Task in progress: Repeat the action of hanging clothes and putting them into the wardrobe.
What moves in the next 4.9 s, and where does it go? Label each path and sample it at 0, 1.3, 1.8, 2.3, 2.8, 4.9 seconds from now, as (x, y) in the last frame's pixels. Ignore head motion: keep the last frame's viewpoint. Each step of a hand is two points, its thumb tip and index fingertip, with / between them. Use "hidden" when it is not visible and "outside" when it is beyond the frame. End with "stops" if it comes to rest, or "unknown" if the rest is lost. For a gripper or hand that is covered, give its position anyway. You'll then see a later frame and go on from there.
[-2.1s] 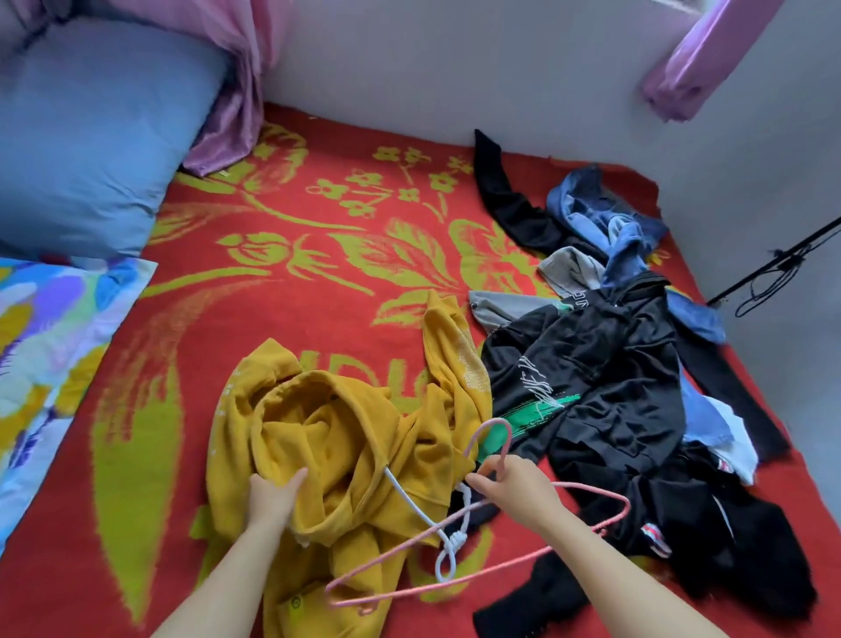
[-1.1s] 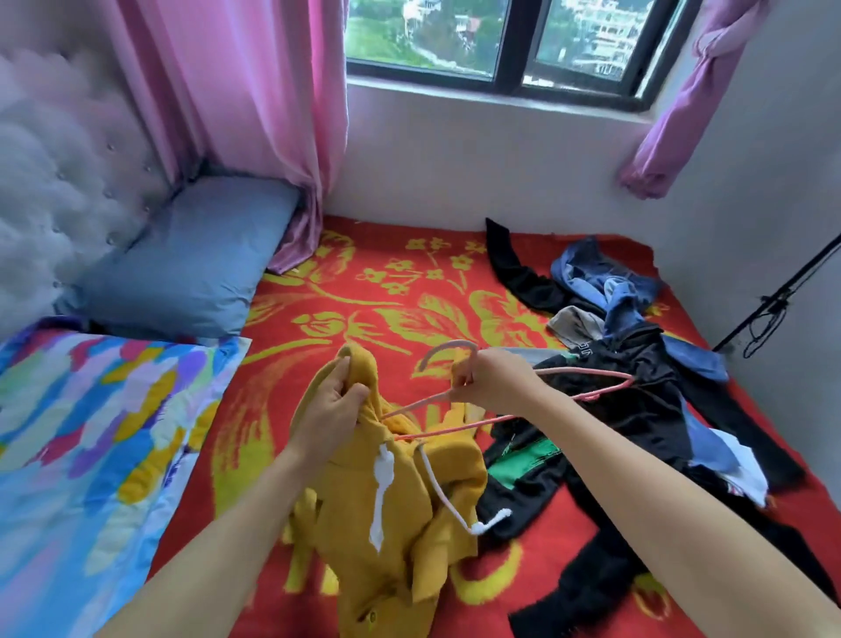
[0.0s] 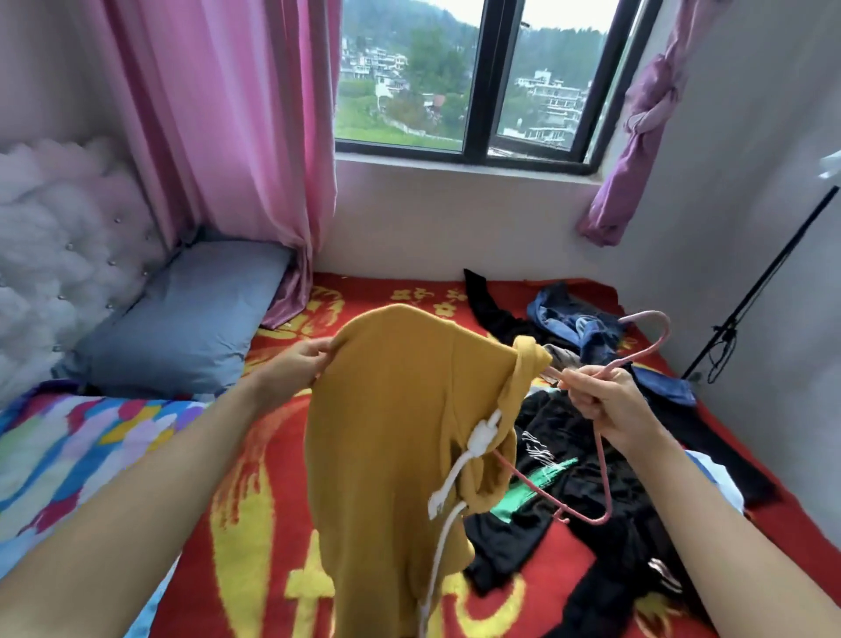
yellow hoodie: (394, 460) (281, 452) (240, 502) (238, 493) (255, 471) (272, 541)
pink clothes hanger: (578, 388) (462, 356) (412, 364) (406, 326) (368, 263) (254, 273)
left hand: (345, 358)/(359, 360) (239, 276)/(237, 271) (210, 346)/(216, 339) (156, 353)/(205, 288) (294, 266)/(289, 257) (151, 301)/(170, 292)
right hand: (566, 377)/(557, 391) (426, 347)/(441, 366) (396, 354)/(398, 367) (402, 285)/(401, 324) (451, 235)/(456, 235) (340, 221)/(375, 273)

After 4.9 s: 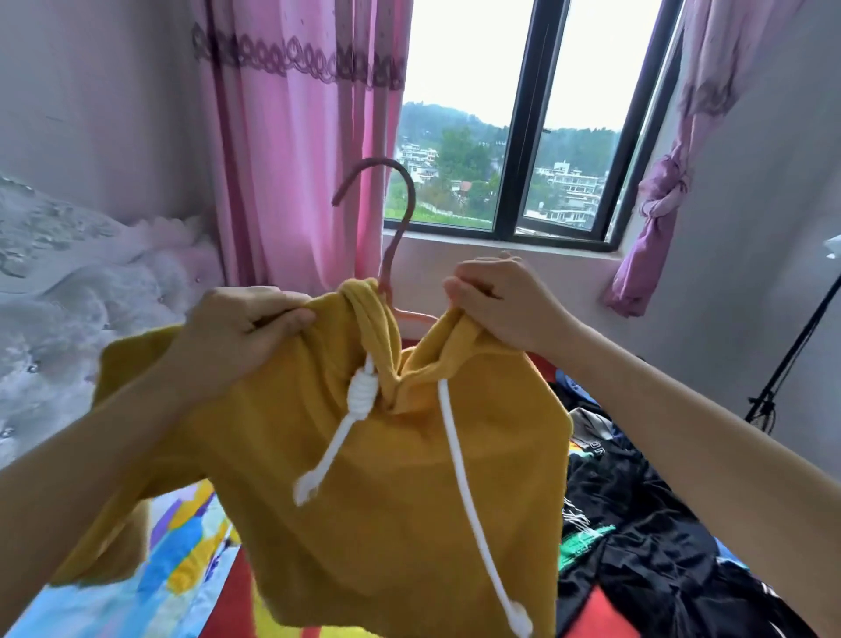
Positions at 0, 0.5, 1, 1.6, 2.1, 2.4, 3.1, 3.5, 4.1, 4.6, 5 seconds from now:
yellow hoodie: (388, 487) (383, 472) (389, 458) (400, 455) (376, 424) (363, 419) (331, 398) (330, 413) (313, 444) outside hidden
pink clothes hanger: (386, 303) (438, 281) (417, 279) (418, 278) (398, 224) (365, 216) (313, 204) (328, 215) (341, 237) outside hidden
left hand: (328, 316)/(343, 310) (231, 302)/(256, 292) (308, 357)/(310, 341) (417, 289)/(414, 285) (389, 235)/(400, 237) (351, 229)/(374, 238) (296, 232)/(295, 227) (328, 229)/(311, 231) (317, 224)/(311, 248) outside unknown
right hand: (443, 272)/(456, 309) (460, 301)/(484, 320) (439, 294)/(464, 313) (449, 289)/(471, 306) (552, 389)/(560, 407) (523, 362)/(541, 384) (563, 291)/(545, 268) (505, 306)/(524, 324) (386, 272)/(385, 274) (184, 556)/(319, 545) unknown

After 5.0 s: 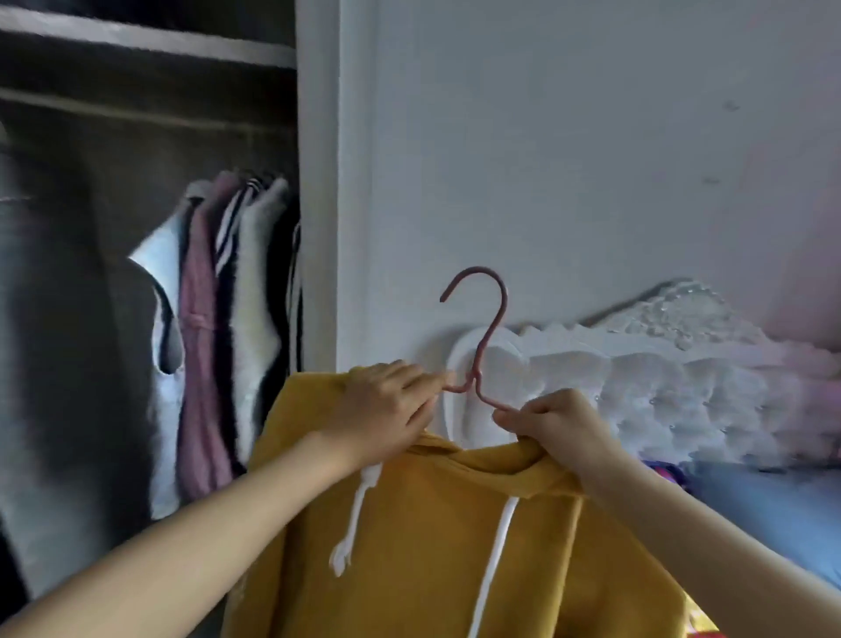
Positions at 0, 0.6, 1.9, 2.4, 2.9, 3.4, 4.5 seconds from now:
yellow hoodie: (440, 546) outside (108, 236) (135, 262) (64, 250) (53, 241) (53, 241)
pink clothes hanger: (474, 385) (33, 320) (151, 135) (175, 161) (147, 160) stops
left hand: (432, 386)/(448, 375) outside outside outside outside outside outside
right hand: (487, 411)/(529, 442) (80, 354)/(79, 358) (170, 143)/(182, 152) (184, 169)/(210, 176) (97, 179)/(121, 173) outside outside

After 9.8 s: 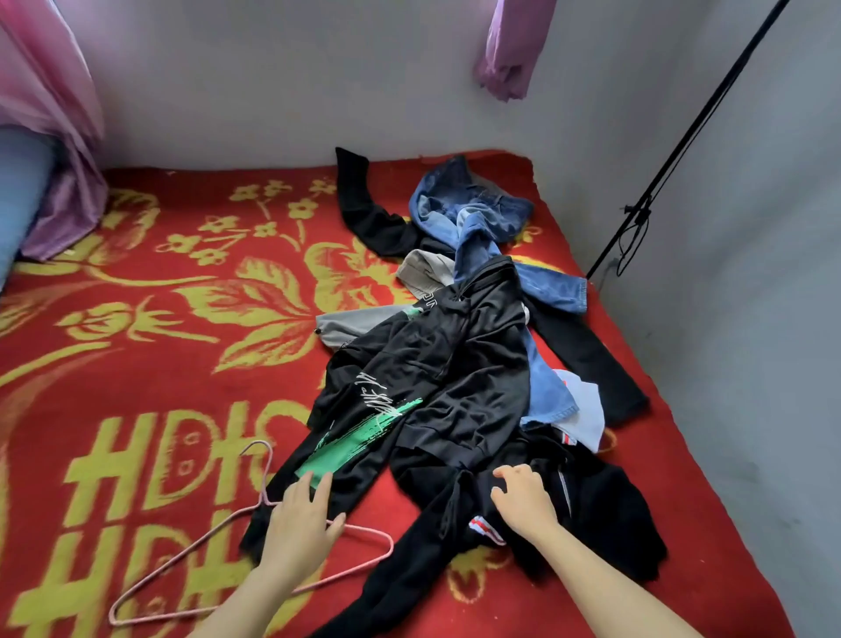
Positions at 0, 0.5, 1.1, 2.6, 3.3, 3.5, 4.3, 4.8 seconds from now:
black sweatshirt with green and white print: (434, 375) (434, 375) (426, 379) outside outside outside (97, 473) (72, 531)
left hand: (345, 544)/(324, 495) (360, 481)/(337, 460) (378, 438)/(386, 446) outside unknown
right hand: (495, 484)/(495, 469) (497, 411)/(519, 415) (478, 394)/(476, 397) outside (31, 359)/(32, 382) outside outside (88, 398)/(61, 411)

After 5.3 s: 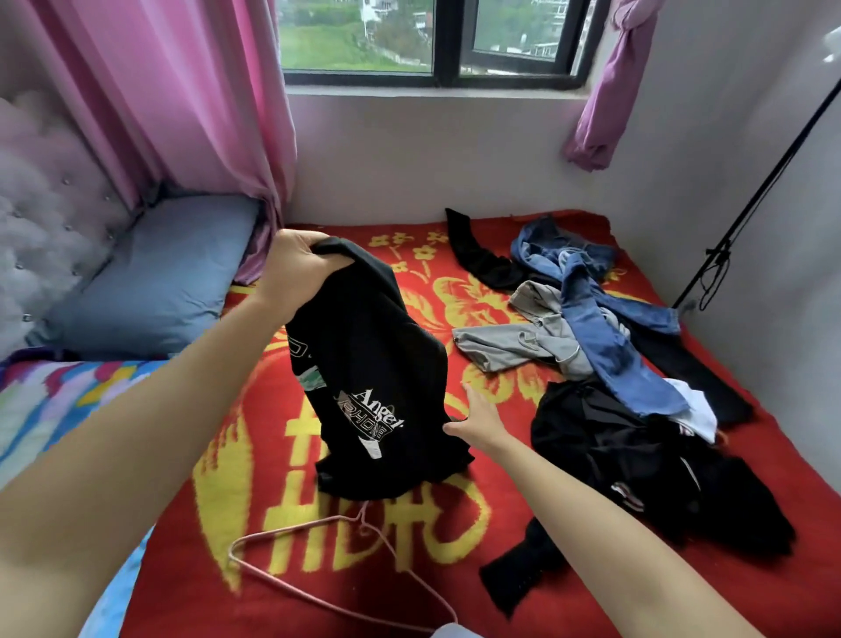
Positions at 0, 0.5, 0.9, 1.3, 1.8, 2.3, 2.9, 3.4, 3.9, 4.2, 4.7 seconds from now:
pink clothes hanger: (357, 537) (357, 537) (357, 537) (357, 537) (357, 537) (357, 537) (357, 537) (357, 537) (357, 548) (374, 531) (451, 359)
black sweatshirt with green and white print: (374, 381) (263, 387) (265, 414) (298, 434) (323, 428) (336, 386) (279, 378) (309, 432) (308, 448) (304, 443) (314, 421)
left hand: (349, 257)/(355, 257) (123, 239)/(129, 232) (70, 435)/(58, 425) (300, 433)/(263, 390) (340, 389)/(334, 373) (238, 307)/(233, 290) (194, 369)/(183, 362) (246, 505)/(235, 515) (255, 517)/(255, 524) (252, 502)/(251, 506) (262, 401)/(258, 403)
right hand: (444, 427)/(462, 382) (407, 401)/(417, 404) (387, 282)/(387, 264) (349, 326)/(329, 312) (398, 312)/(388, 288) (448, 257)/(422, 235) (383, 318)/(375, 310) (395, 460)/(406, 460) (409, 570)/(414, 561) (451, 554)/(445, 554) (512, 359)/(509, 363)

